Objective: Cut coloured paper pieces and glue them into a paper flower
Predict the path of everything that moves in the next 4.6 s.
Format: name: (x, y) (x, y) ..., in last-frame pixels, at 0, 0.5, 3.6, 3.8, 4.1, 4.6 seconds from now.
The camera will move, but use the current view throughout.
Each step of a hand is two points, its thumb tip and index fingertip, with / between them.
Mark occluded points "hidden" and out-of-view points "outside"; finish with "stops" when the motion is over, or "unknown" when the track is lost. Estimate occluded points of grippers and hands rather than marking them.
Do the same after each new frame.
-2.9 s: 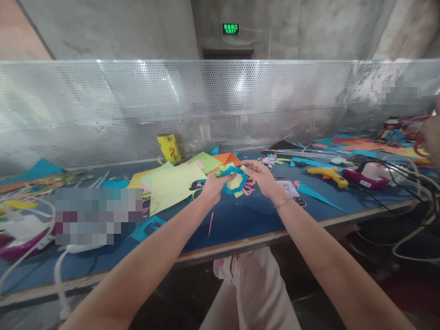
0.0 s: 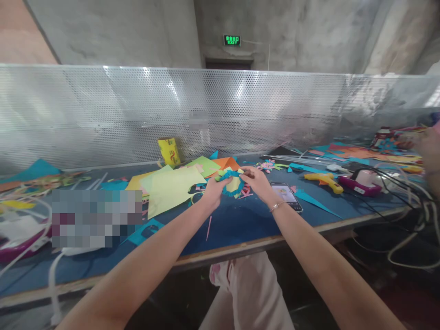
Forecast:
blue and yellow paper flower: (232, 184) (232, 184) (226, 194) (223, 198) stops
left hand: (235, 178)/(233, 175) (234, 177)/(232, 176) (220, 190)/(217, 186) (210, 186)/(206, 185) (198, 176)/(202, 174) (191, 173)/(193, 175)

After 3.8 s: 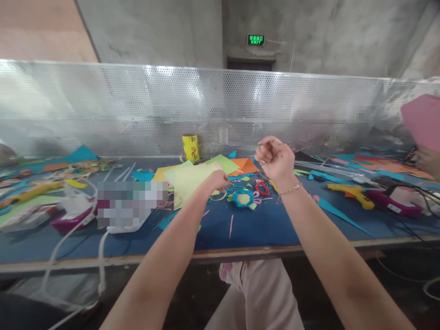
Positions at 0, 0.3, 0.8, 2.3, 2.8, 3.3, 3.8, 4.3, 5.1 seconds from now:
large pale yellow paper sheet: (193, 182) (193, 181) (193, 181) (202, 178) (209, 162) (227, 162) (235, 170) (238, 160) (219, 142)
red and yellow scissors: (265, 186) (265, 186) (265, 186) (266, 187) (268, 185) (278, 175) (275, 179) (277, 177) (282, 174)
left hand: (231, 186)/(228, 184) (220, 175)/(224, 173) (213, 170)/(214, 173) (217, 185)/(216, 183) (208, 167)/(210, 164) (220, 167)/(225, 168) (218, 169)/(224, 171) (229, 167)/(234, 163) (243, 166)/(240, 164)
right hand: (270, 140)/(257, 149) (258, 167)/(255, 169) (262, 177)/(257, 178) (262, 186)/(271, 181) (263, 183)/(270, 179) (264, 161)/(261, 167) (262, 174)/(263, 173) (262, 173)/(270, 168) (260, 167)/(268, 162)

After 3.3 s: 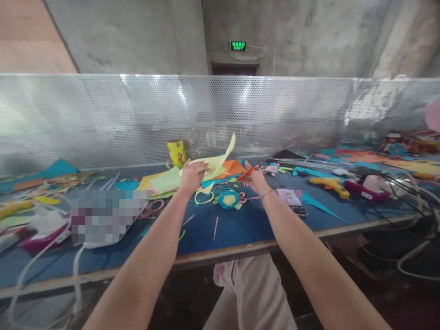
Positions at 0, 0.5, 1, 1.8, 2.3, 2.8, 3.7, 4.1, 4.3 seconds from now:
large pale yellow paper sheet: (212, 165) (221, 173) (222, 162) (199, 146) (179, 146) (156, 150) (172, 147) stops
red and yellow scissors: (248, 173) (249, 178) (249, 175) (242, 172) (239, 174) (236, 176) (230, 174) (234, 174) (235, 174)
left hand: (204, 170)/(210, 171) (202, 173)/(209, 174) (212, 170)/(217, 166) (225, 168)/(222, 166) (212, 165)/(213, 166) (198, 161)/(207, 168) (210, 162)/(213, 174) (213, 164)/(214, 173) (214, 164)/(215, 173)
right hand: (247, 161)/(245, 168) (246, 174)/(248, 173) (245, 173)/(253, 168) (240, 167)/(249, 162) unknown

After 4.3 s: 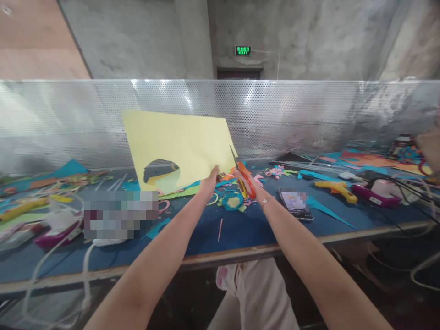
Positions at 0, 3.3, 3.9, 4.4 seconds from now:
large pale yellow paper sheet: (181, 149) hidden (212, 166) (215, 165)
red and yellow scissors: (243, 176) (262, 177) (250, 180) (239, 183)
right hand: (235, 170)/(237, 179) (252, 168)/(259, 169) unknown

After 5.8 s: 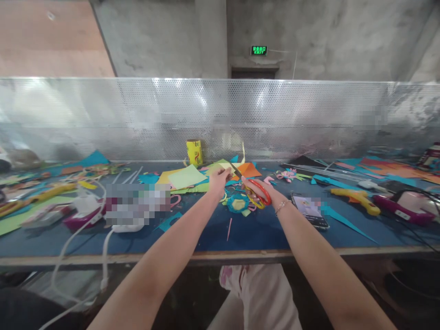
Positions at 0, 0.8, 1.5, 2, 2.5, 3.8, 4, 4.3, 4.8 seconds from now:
large pale yellow paper sheet: (228, 167) (233, 168) (237, 168) (237, 169) stops

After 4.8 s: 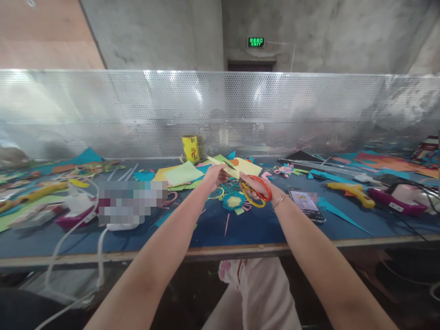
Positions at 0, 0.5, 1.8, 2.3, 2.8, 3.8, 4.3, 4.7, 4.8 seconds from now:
large pale yellow paper sheet: (235, 168) (221, 162) (219, 160) (219, 160) (221, 160) (227, 169) (223, 165) (206, 157) (201, 155)
red and yellow scissors: (250, 184) (248, 181) (244, 180) (244, 179) (244, 180) (261, 173) (259, 172) (267, 172) (267, 171)
left hand: (228, 167)/(229, 169) (215, 157)/(216, 160) (232, 162)/(230, 164) (232, 163)/(230, 166) (228, 163)/(230, 166) (231, 167)/(232, 170) (222, 161)/(220, 160) unknown
right hand: (239, 174)/(243, 189) (241, 172)/(241, 184) (235, 177)/(237, 181) (235, 177)/(239, 183) (236, 178)/(239, 181) (247, 170)/(257, 167) (245, 170)/(254, 167) (255, 165)/(264, 164) (257, 166)/(264, 164)

